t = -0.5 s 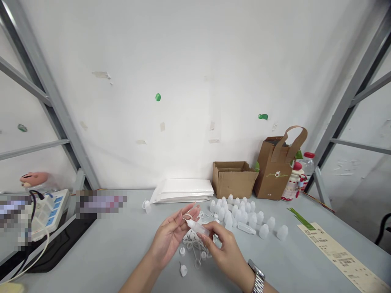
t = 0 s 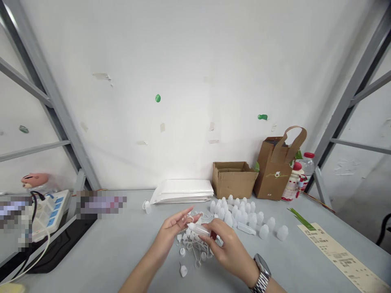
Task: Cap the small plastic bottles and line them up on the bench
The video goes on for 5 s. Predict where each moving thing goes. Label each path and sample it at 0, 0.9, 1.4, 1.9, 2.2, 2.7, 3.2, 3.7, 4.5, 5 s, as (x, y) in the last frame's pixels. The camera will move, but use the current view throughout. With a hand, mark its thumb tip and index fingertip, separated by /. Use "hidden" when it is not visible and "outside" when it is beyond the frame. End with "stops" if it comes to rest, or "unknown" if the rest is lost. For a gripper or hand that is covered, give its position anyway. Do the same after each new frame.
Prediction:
small translucent plastic bottle with white cap: (199, 230) (196, 226) (170, 210) (120, 219) (133, 212) (137, 210) stops
left hand: (188, 215)/(195, 206) (187, 213)/(194, 203) (178, 210)/(177, 204) (128, 215)/(126, 214) (140, 212)/(137, 208) (143, 210)/(140, 205) (145, 213)/(141, 206) (143, 218)/(137, 208) (172, 264)/(176, 255) (192, 241)/(198, 232)
right hand: (205, 236)/(202, 233) (200, 230)/(200, 235) (200, 231)/(195, 224) (195, 242)/(190, 239) (195, 241)/(190, 240) (194, 243)/(189, 244) (194, 244)/(188, 248) (216, 217)/(213, 212) (228, 219)/(233, 220) (228, 220)/(231, 223)

